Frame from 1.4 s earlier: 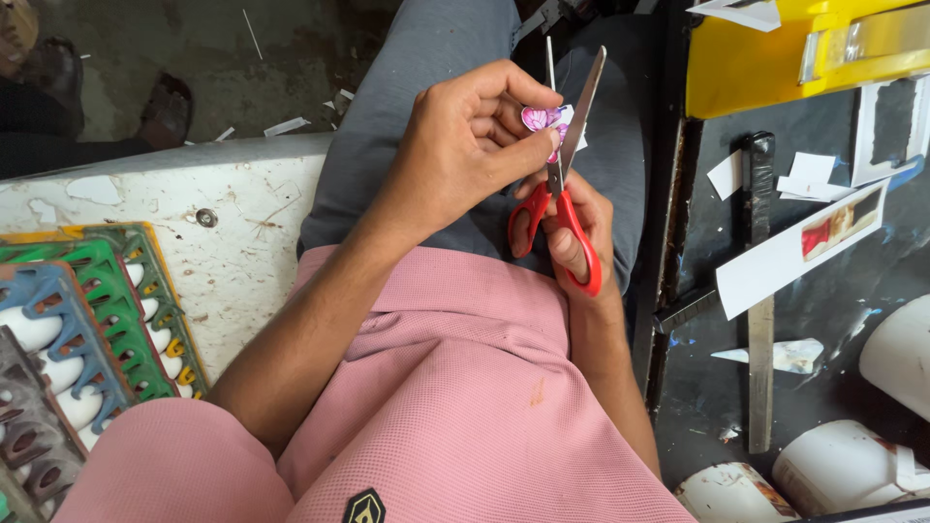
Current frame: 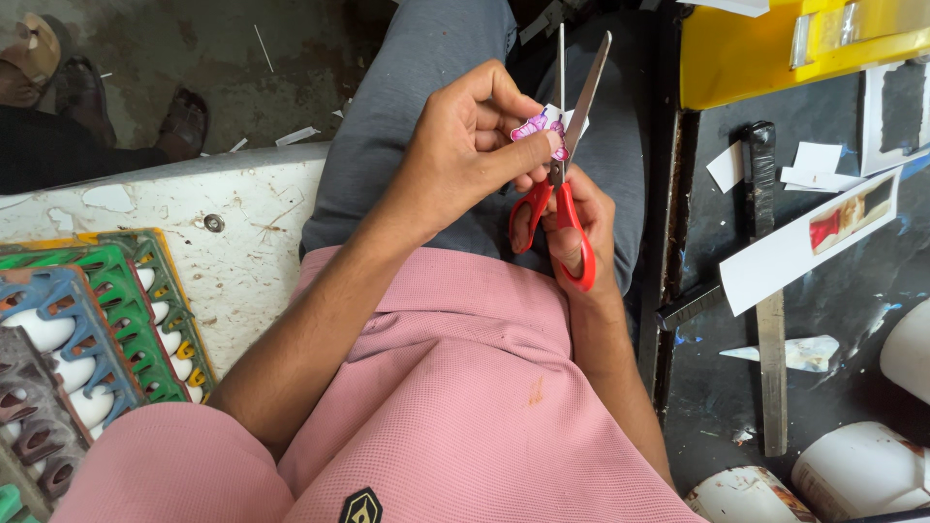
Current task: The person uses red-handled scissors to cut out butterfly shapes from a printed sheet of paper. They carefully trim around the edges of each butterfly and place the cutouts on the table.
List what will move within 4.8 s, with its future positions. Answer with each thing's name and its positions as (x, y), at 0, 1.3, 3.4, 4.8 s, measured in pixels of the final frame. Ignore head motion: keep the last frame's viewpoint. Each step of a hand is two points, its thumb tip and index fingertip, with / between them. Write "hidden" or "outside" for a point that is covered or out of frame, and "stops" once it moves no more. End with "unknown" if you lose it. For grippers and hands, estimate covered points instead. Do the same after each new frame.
red-handled scissors: (559, 174) (557, 174) (435, 140) (450, 87)
pink paper butterfly cutout: (543, 131) (541, 126) (397, 92) (417, 26)
left hand: (551, 138)/(532, 120) (548, 127)/(550, 99) unknown
right hand: (577, 247)/(529, 170) (580, 247)/(526, 186) (484, 198)/(411, 163) (473, 148)/(427, 102)

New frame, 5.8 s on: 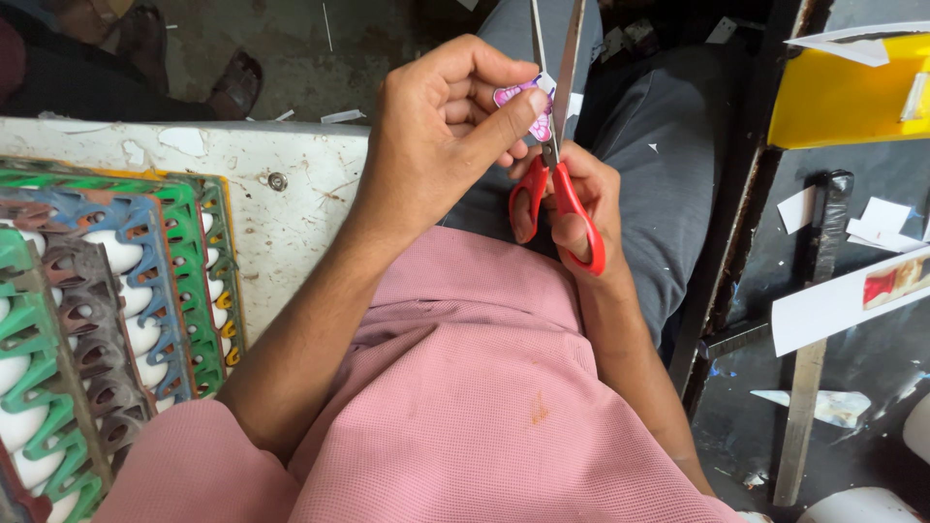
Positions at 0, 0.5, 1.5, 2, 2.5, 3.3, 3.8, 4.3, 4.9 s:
red-handled scissors: (552, 151) (558, 148) (564, 154) (571, 177) (562, 170) (539, 135) (539, 135) (585, 151) (593, 116)
pink paper butterfly cutout: (529, 103) (540, 105) (546, 101) (554, 125) (546, 117) (525, 74) (527, 71) (576, 94) (589, 70)
left hand: (539, 99)/(533, 79) (547, 102)/(535, 91) (546, 107)/(546, 79) (544, 135)/(551, 103) outside outside outside outside (577, 41)/(581, 11)
right hand: (581, 230)/(520, 169) (598, 227)/(523, 134) (590, 235)/(529, 164) (589, 257)/(534, 183) (596, 260)/(526, 181) (578, 225)/(504, 139) (583, 229)/(506, 146) (622, 238)/(547, 155) (625, 201)/(547, 131)

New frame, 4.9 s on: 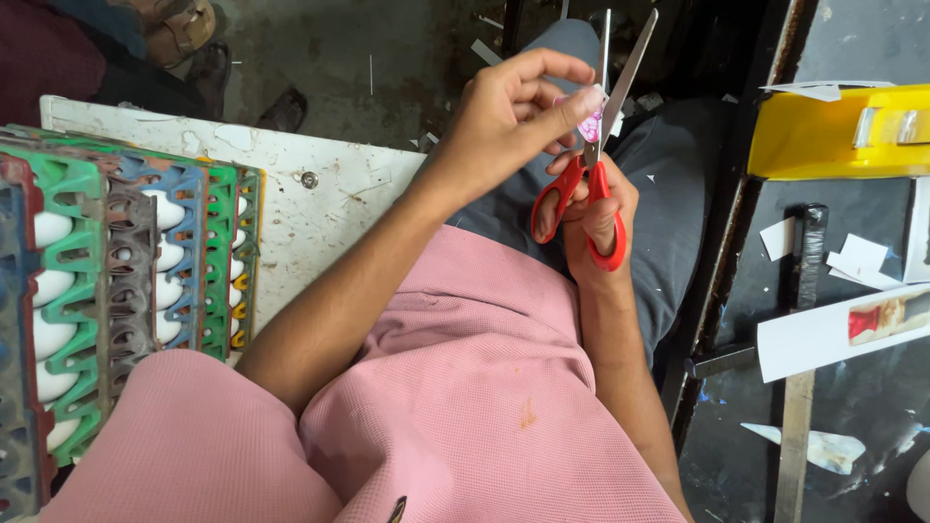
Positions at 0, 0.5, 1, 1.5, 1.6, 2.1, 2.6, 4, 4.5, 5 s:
red-handled scissors: (593, 151) (585, 163) (583, 159) (580, 157) (580, 157) (585, 164) (582, 166) (566, 167) stops
pink paper butterfly cutout: (590, 119) (577, 126) (573, 119) (569, 118) (568, 107) (575, 117) (573, 127) (550, 129) (554, 133) (563, 131)
left hand: (581, 95)/(584, 79) (587, 117)/(589, 101) (580, 118)/(588, 92) (578, 106)/(582, 86) (577, 101)/(571, 90) (580, 113)/(582, 88) (580, 124)/(585, 105) (561, 124)/(565, 106) (561, 129)/(563, 112) (566, 129)/(555, 112)
right hand: (619, 211)/(556, 166) (600, 218)/(551, 165) (594, 216)/(549, 172) (587, 215)/(552, 175) (585, 216)/(552, 177) (616, 224)/(547, 182) (610, 226)/(547, 182) (598, 230)/(537, 190) (602, 231)/(539, 185) (610, 230)/(537, 172)

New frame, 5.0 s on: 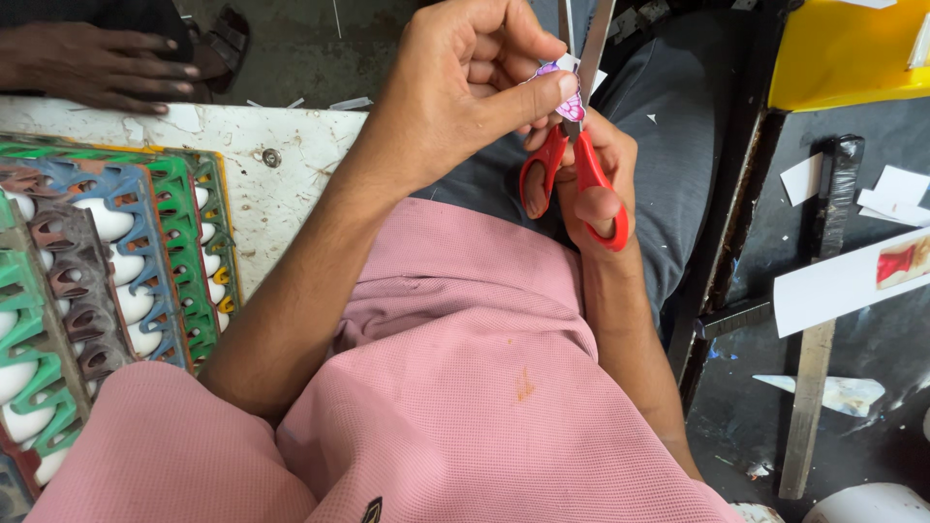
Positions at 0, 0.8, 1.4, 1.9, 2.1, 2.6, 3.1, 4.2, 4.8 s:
red-handled scissors: (573, 123) (573, 118) (572, 123) (569, 127) (572, 125) (583, 121) (575, 129) (574, 120) (561, 139)
pink paper butterfly cutout: (562, 86) (570, 82) (551, 80) (546, 63) (562, 50) (578, 48) (567, 53) (569, 55) (555, 74)
left hand: (566, 82)/(552, 60) (572, 75)/(557, 47) (561, 71)/(567, 40) (557, 40)/(540, 51) (557, 35)/(546, 46) (572, 65)/(571, 16) (567, 70)/(579, 17) (560, 77)/(581, 19) (542, 93)/(567, 41)
right hand: (617, 212)/(536, 130) (600, 204)/(537, 120) (593, 210)/(539, 149) (588, 215)/(539, 153) (589, 213)/(539, 151) (604, 206)/(543, 146) (595, 215)/(541, 153) (611, 200)/(534, 147) (598, 220)/(528, 162)

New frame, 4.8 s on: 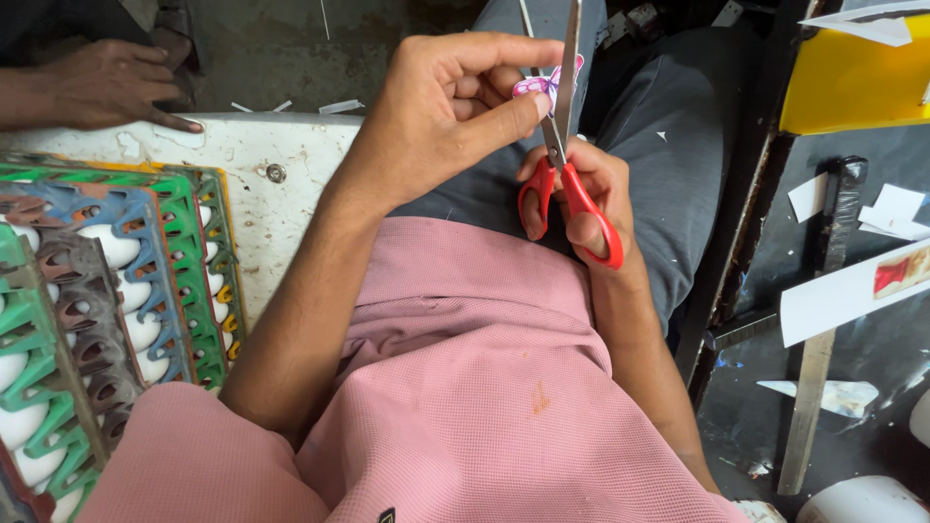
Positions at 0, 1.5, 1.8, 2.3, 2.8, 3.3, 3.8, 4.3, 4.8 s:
red-handled scissors: (557, 148) (563, 152) (568, 150) (627, 142) (784, 357) (872, 422) (871, 408) (904, 438) (929, 475)
pink paper butterfly cutout: (548, 83) (578, 92) (577, 90) (639, 70) (831, 330) outside (917, 369) outside outside
left hand: (535, 103)/(559, 49) (555, 105)/(550, 83) (558, 105)/(541, 86) (612, 95)/(586, 69) (808, 324)/(818, 303) (917, 393)/outside (894, 371)/(903, 347) (929, 394)/(928, 370) outside
right hand: (595, 231)/(526, 170) (611, 241)/(531, 179) (615, 240)/(535, 175) (657, 265)/(578, 169) (760, 452)/(711, 325) outside/(785, 370) (843, 505)/(783, 359) outside/(814, 371) outside/(826, 403)

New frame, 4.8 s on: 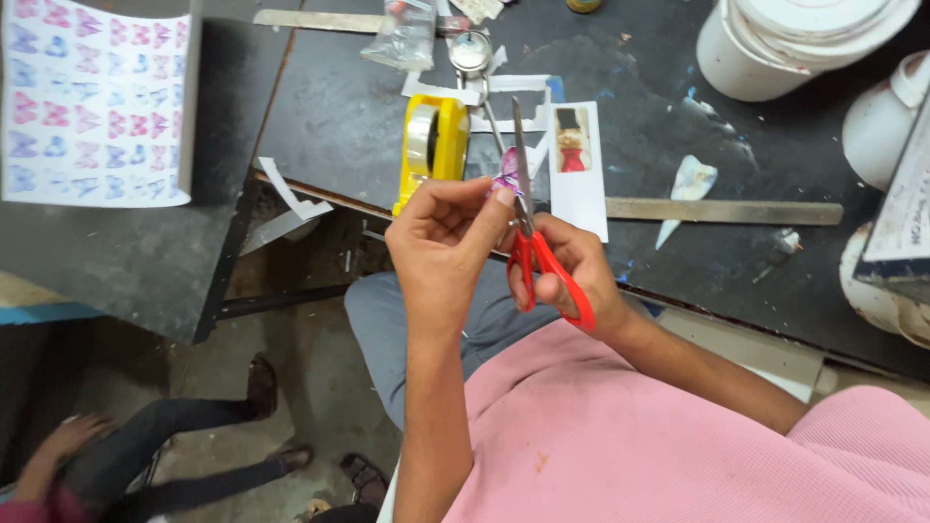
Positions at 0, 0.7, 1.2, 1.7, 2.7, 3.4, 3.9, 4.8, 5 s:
red-handled scissors: (525, 219) (527, 229) (513, 233) (488, 239) (487, 243) (485, 242) (485, 241) (486, 240) (485, 249)
pink paper butterfly cutout: (507, 177) (509, 190) (487, 199) (456, 211) (457, 211) (456, 212) (458, 206) (464, 211) (448, 206)
left hand: (502, 198)/(491, 189) (495, 214)/(489, 201) (474, 222)/(467, 206) (439, 231)/(432, 214) (438, 228)/(429, 209) (436, 227)/(426, 207) (441, 223)/(431, 203) (444, 226)/(436, 207) (430, 223)/(420, 202)
right hand: (555, 291)/(507, 250) (557, 302)/(511, 257) (546, 299)/(498, 255) (535, 307)/(489, 267) (540, 309)/(491, 270) (544, 308)/(493, 270) (538, 305)/(487, 270) (544, 303)/(484, 269) (551, 308)/(485, 280)

